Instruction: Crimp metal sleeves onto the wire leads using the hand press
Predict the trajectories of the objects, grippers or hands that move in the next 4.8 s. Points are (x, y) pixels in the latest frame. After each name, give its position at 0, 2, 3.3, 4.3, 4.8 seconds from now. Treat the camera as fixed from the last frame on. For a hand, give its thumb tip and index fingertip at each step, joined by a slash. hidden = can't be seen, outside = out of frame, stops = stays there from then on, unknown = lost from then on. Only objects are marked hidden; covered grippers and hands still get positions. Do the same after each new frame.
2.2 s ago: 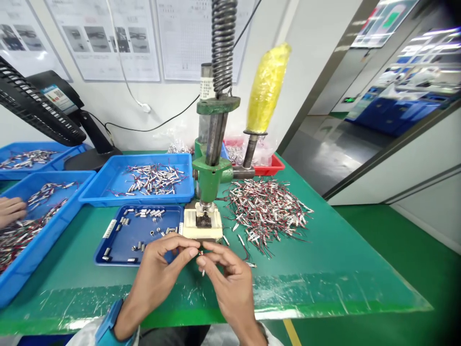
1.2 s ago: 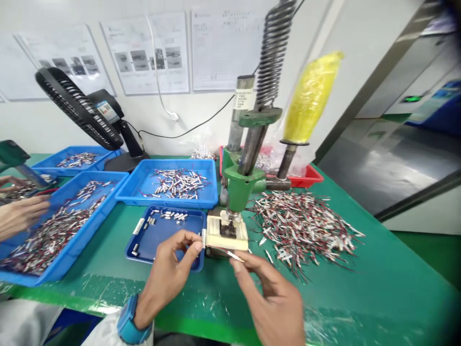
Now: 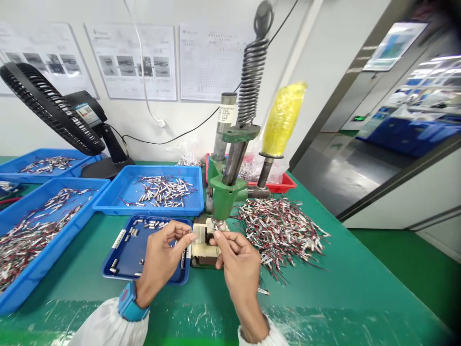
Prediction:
press lever with yellow handle: (283, 120) (367, 158) (284, 120) stops
small metal sleeve: (194, 234) (215, 227) hidden hidden hidden
small metal sleeve: hidden hidden (179, 223) (215, 224) (216, 226)
left hand: (194, 233)/(190, 234) (210, 229)/(211, 221) (180, 224)/(178, 227) (217, 223)/(218, 210) (212, 227)/(214, 213)
right hand: (216, 231)/(216, 238) (301, 186)/(275, 197) (225, 241)/(223, 240) (214, 233)/(217, 252) (270, 197)/(274, 191)

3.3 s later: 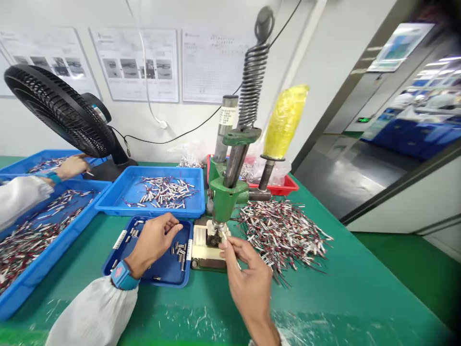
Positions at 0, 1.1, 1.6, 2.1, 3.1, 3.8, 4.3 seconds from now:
white component with red and black leads: (224, 235) (217, 232) (217, 230) (215, 225) hidden hidden hidden
white component with red and black leads: hidden hidden hidden hidden (250, 244) (215, 230) (216, 231)
small metal sleeve: (180, 225) (216, 226) (217, 228) (215, 223) hidden hidden hidden
small metal sleeve: hidden hidden hidden hidden (170, 228) (202, 225) (215, 225)
left hand: (181, 225)/(179, 228) (218, 225)/(219, 212) (213, 230)/(215, 215) (211, 231)/(213, 221) (165, 232)/(167, 231) (201, 224)/(202, 220) (214, 225)/(214, 213)
right hand: (226, 244)/(224, 242) (215, 235)/(218, 255) (271, 200)/(276, 194) unknown

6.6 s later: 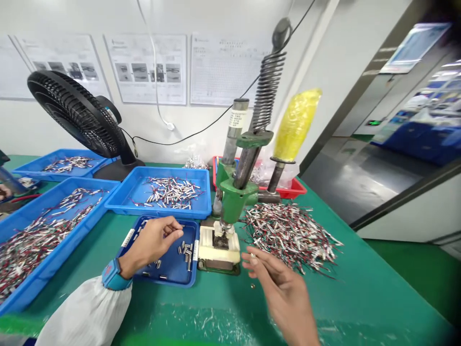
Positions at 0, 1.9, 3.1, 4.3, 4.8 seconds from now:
press lever with yellow handle: (295, 127) (385, 147) (297, 126) stops
white component with red and black leads: (252, 257) (224, 225) hidden hidden hidden
white component with red and black leads: hidden hidden (231, 241) (223, 232) (226, 230)
small metal sleeve: (182, 230) (224, 222) hidden hidden hidden
small metal sleeve: hidden hidden (182, 229) (223, 227) (226, 228)
left hand: (182, 231)/(182, 236) (220, 231)/(220, 223) (178, 230)/(180, 231) (223, 226)/(221, 214) (222, 231)/(223, 215)
right hand: (250, 256)/(245, 248) (363, 143)/(389, 104) (232, 246)/(230, 242) (223, 236)/(225, 253) (268, 208)/(268, 210)

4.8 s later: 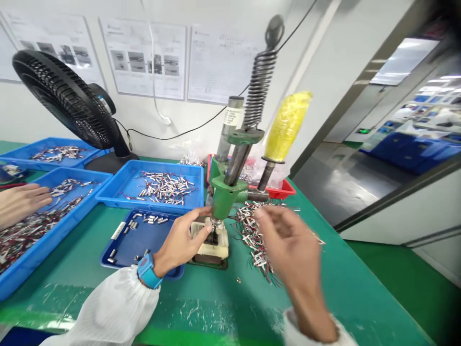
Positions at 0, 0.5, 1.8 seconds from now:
press lever with yellow handle: (287, 127) (350, 137) (280, 123)
left hand: (210, 225)/(213, 211) (209, 226)/(209, 217) (162, 194)/(160, 186)
right hand: (254, 204)/(255, 206) (270, 212)/(267, 204) (253, 245)/(259, 230)

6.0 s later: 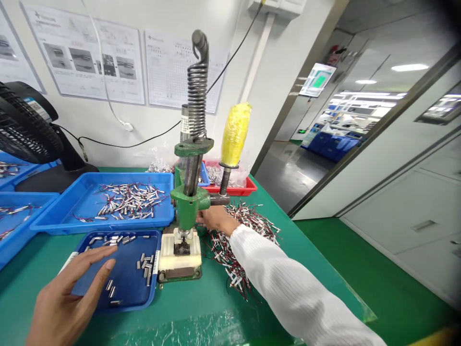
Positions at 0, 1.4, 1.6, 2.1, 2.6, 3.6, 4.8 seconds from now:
press lever with yellow handle: (236, 135) (236, 135) (236, 135) (236, 135) (236, 135) (236, 135) (245, 131)
white component with red and black leads: hidden hidden hidden (203, 265) (209, 271) (182, 241) (181, 232)
small metal sleeve: hidden hidden hidden hidden (144, 250) (172, 233) (181, 230)
left hand: (113, 266)/(114, 250) (121, 264)/(124, 251) (113, 253)/(117, 246) (135, 241)/(137, 243) (142, 252)/(143, 249) (170, 236)/(172, 230) (177, 240)/(178, 222)

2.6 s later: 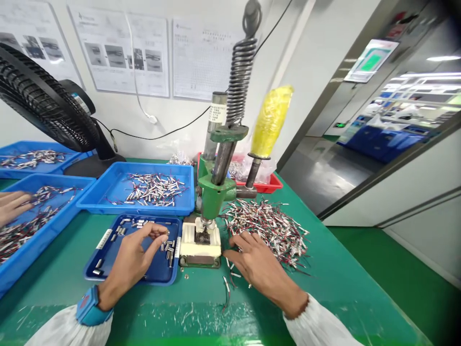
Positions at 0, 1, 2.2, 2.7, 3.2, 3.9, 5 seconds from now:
white component with red and black leads: (227, 261) (202, 229) (202, 221) (206, 223) hidden hidden hidden
white component with red and black leads: (227, 286) (227, 286) (227, 286) (227, 286) (223, 261) (204, 232) (202, 226)
small metal sleeve: (166, 234) (193, 220) (202, 219) (206, 221) hidden hidden hidden
small metal sleeve: hidden hidden hidden hidden hidden (181, 219) (202, 224)
left hand: (165, 235)/(166, 233) (192, 223)/(193, 218) (198, 228)/(199, 211) (210, 228)/(207, 233) (160, 224)/(164, 220) (180, 221)/(183, 218) (198, 226)/(200, 215)
right hand: (229, 256)/(226, 257) (201, 231)/(204, 249) (257, 140)/(257, 129) (228, 277)/(228, 279) (225, 269)/(224, 270) (200, 230)/(210, 239) (267, 136)/(275, 121)

